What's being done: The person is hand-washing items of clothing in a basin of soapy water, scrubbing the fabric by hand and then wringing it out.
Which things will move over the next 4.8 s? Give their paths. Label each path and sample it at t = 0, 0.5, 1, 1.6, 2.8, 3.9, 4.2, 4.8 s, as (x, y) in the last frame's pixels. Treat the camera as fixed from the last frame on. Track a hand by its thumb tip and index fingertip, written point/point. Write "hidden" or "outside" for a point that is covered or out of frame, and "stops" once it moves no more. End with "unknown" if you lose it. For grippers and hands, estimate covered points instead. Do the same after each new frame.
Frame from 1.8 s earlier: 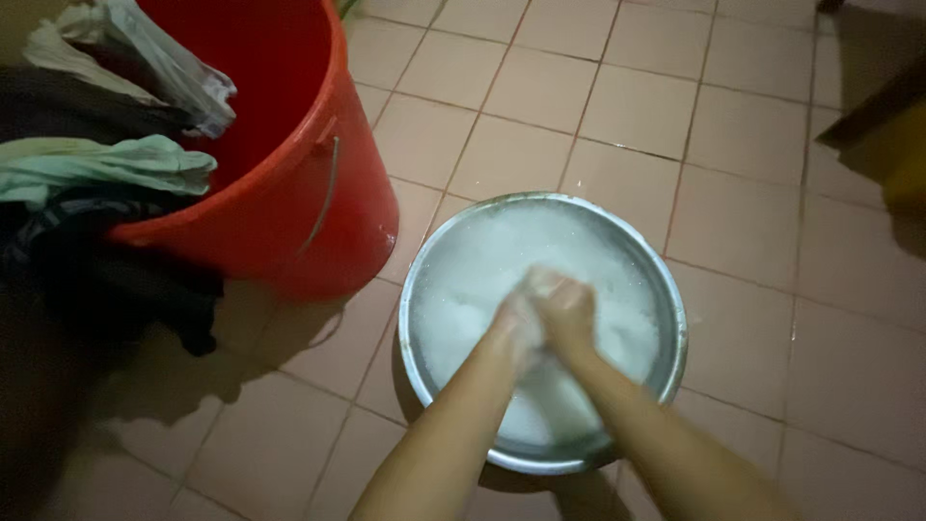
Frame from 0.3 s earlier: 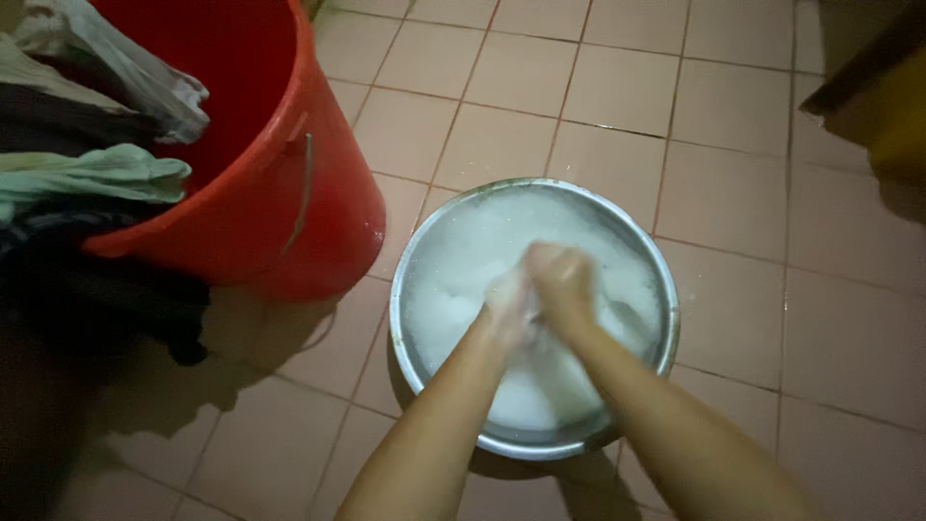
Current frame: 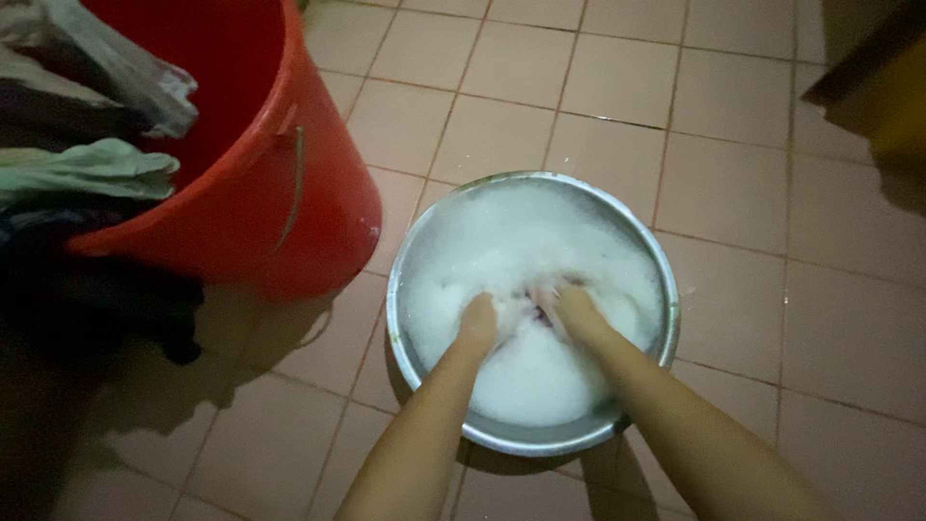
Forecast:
small pale lilac garment: (527, 305) (507, 262) (516, 328) (538, 324) (534, 310) (539, 309) (535, 286) (520, 320)
left hand: (524, 305)/(505, 311) (506, 245)/(540, 253) (525, 268)/(561, 276) (504, 322)/(488, 330) (499, 296)/(499, 298) (475, 284)/(476, 292) (509, 224)/(521, 241) (518, 304)/(514, 316)
right hand: (538, 279)/(542, 291) (502, 286)/(501, 270) (522, 277)/(533, 261) (571, 333)/(572, 334) (563, 279)/(560, 296) (578, 288)/(574, 291) (529, 239)/(532, 241) (527, 284)/(538, 295)

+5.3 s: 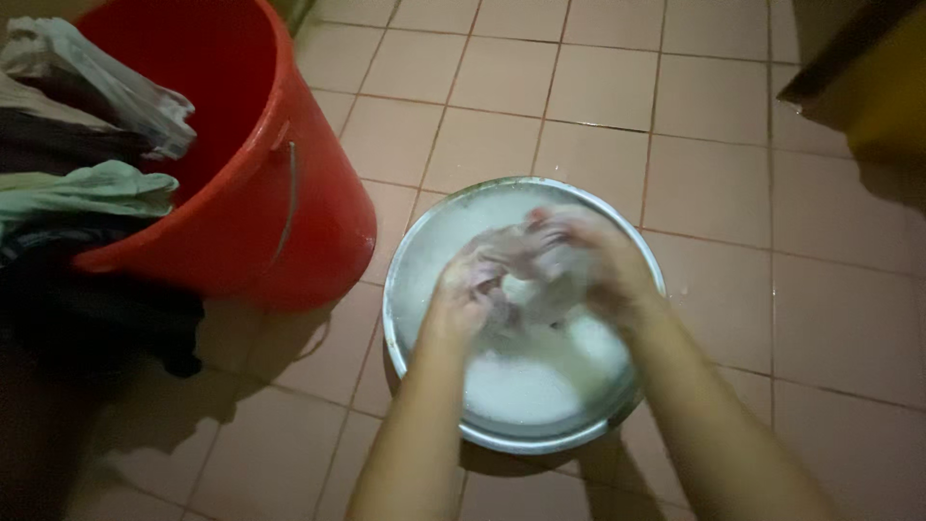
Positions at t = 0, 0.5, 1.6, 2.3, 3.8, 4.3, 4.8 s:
small pale lilac garment: (532, 271) (503, 267) (516, 256) (527, 317) (530, 288) (513, 329) (524, 323)
left hand: (481, 251)/(488, 245) (511, 254)/(524, 264) (513, 260)/(536, 267) (491, 311)/(475, 324) (490, 247)/(512, 262) (510, 286)/(527, 281) (503, 308)/(487, 307)
right hand: (580, 224)/(551, 237) (492, 286)/(501, 290) (484, 275)/(492, 283) (556, 307)/(578, 307) (551, 242)/(536, 251) (515, 272)/(518, 281) (535, 304)/(563, 315)

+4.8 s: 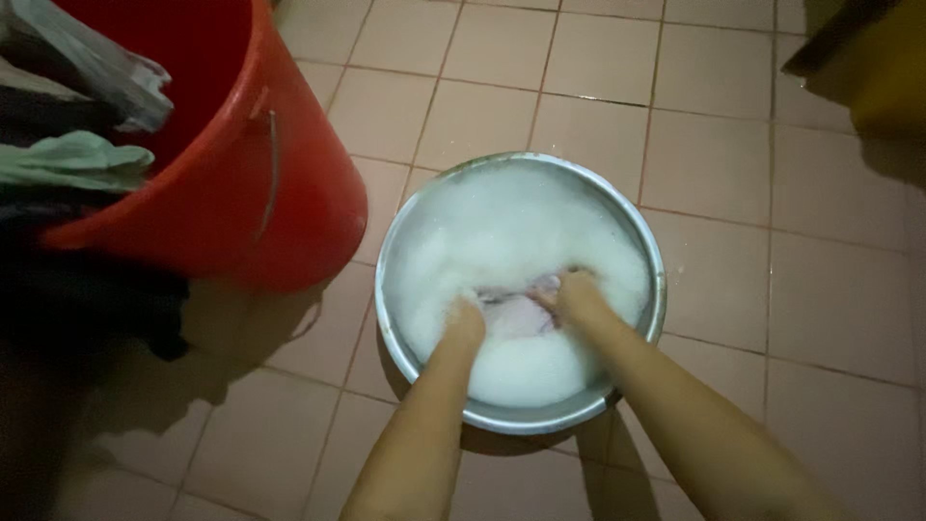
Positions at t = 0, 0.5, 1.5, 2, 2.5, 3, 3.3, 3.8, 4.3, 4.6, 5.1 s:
small pale lilac garment: (515, 311) (515, 263) (540, 264) (504, 280) (532, 294) (517, 267) (517, 312) (528, 327) (558, 244) (516, 289) (504, 297)
left hand: (493, 296)/(478, 296) (496, 240)/(536, 246) (474, 243)/(486, 257) (522, 241)/(541, 254) (531, 297)/(524, 301) (502, 230)/(524, 242) (514, 234)/(548, 248) (527, 316)/(520, 323) (496, 220)/(521, 236) (520, 228)/(546, 240) (519, 243)/(538, 260)
right hand: (526, 292)/(554, 302) (453, 290)/(474, 290) (588, 230)/(562, 231) (525, 241)/(535, 252) (535, 286)/(556, 269) (509, 260)/(505, 257) (528, 226)/(535, 245) (534, 294)/(542, 285) (533, 268)/(532, 248) (459, 278)/(476, 242) (511, 262)/(519, 271)

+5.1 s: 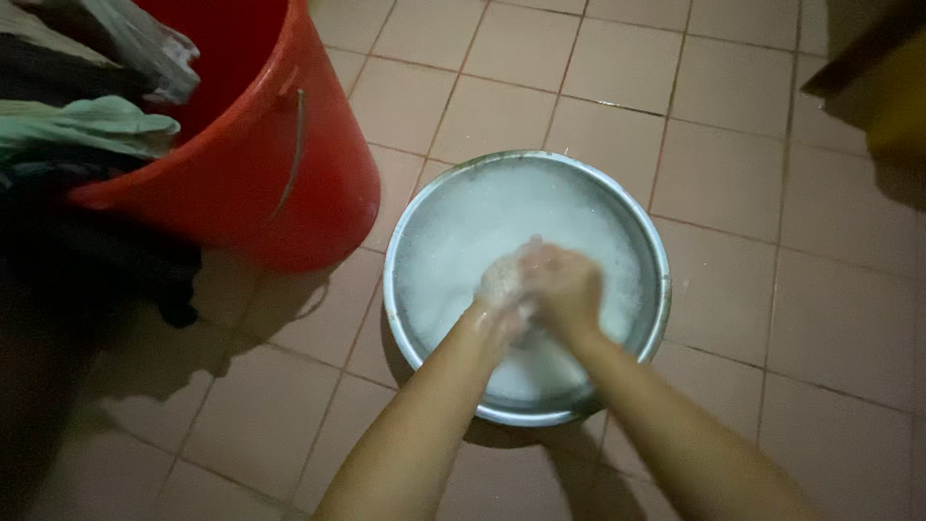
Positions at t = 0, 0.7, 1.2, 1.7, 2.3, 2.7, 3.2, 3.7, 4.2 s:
small pale lilac garment: (518, 297) (560, 253) (517, 300) (532, 325) (502, 289) (535, 305) (527, 320) (527, 277) (538, 304)
left hand: (537, 245)/(555, 264) (515, 220)/(528, 254) (521, 241)/(549, 263) (530, 333)/(507, 321) (521, 222)/(547, 234) (525, 240)/(549, 257) (527, 318)/(510, 309) (510, 207)/(537, 229) (531, 229)/(555, 251)
right hand: (529, 263)/(536, 272) (619, 191)/(581, 200) (524, 260)/(524, 267) (561, 302)/(561, 297) (483, 273)/(502, 283) (548, 237)/(545, 257) (550, 313)/(551, 299) (527, 245)/(530, 247) (542, 231)/(544, 247)

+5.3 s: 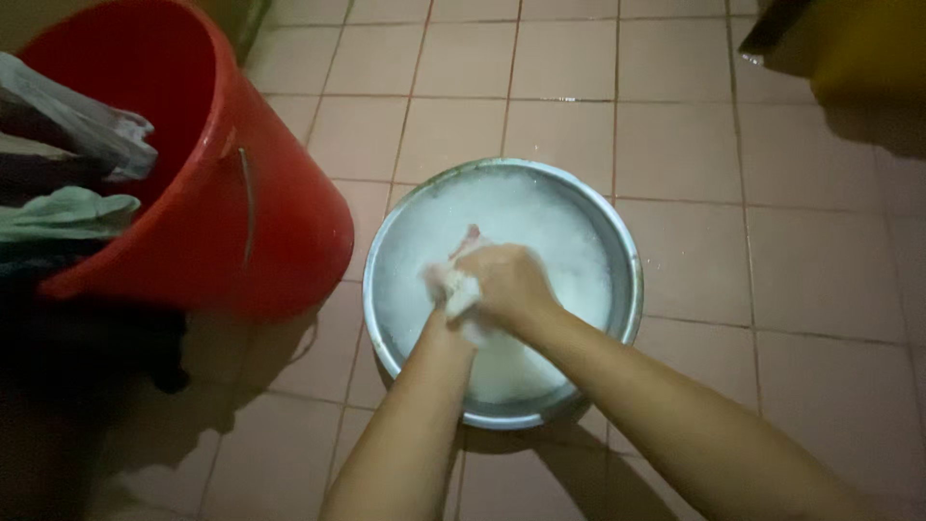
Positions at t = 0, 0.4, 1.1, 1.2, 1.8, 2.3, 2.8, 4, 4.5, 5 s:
small pale lilac garment: (463, 292) (508, 299) (519, 287) (529, 256) (521, 289) (528, 285) (526, 249) (505, 302) (474, 266) (517, 285)
left hand: (483, 223)/(504, 231) (501, 245)/(517, 253) (477, 291)/(482, 300) (468, 246)/(491, 258) (510, 242)/(544, 263) (462, 274)/(470, 314) (437, 242)/(513, 251) (504, 297)/(501, 292) (462, 210)/(492, 217) (509, 250)/(533, 262)
right hand: (475, 257)/(488, 256) (490, 247)/(495, 257) (562, 249)/(548, 246) (580, 200)/(549, 200) (515, 221)/(525, 245) (544, 237)/(537, 242) (568, 202)/(526, 205) (531, 322)/(504, 271) (437, 280)/(454, 280) (514, 230)/(519, 245)

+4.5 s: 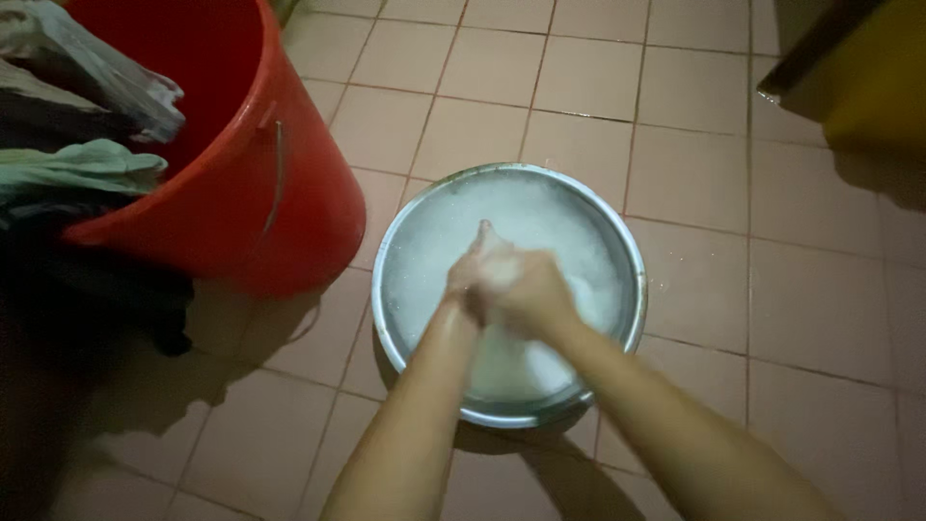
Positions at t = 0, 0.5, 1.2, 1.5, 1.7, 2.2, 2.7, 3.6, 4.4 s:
small pale lilac garment: (495, 278) (530, 303) (563, 252) (491, 299) (484, 288) (519, 328) (545, 243) (509, 322) (488, 280)
left hand: (487, 223)/(514, 234) (526, 267)/(548, 282) (499, 260)/(519, 264) (514, 243)/(538, 242) (509, 242)/(529, 241) (507, 340)/(495, 336) (476, 223)/(499, 241) (503, 316)/(495, 308) (495, 231)/(519, 245)
right hand: (460, 287)/(475, 289) (534, 249)/(537, 264) (581, 205)/(572, 217) (488, 247)/(503, 261) (495, 264)/(498, 273) (544, 319)/(541, 307) (576, 205)/(556, 190) (514, 336)/(512, 315) (459, 302)/(473, 303)

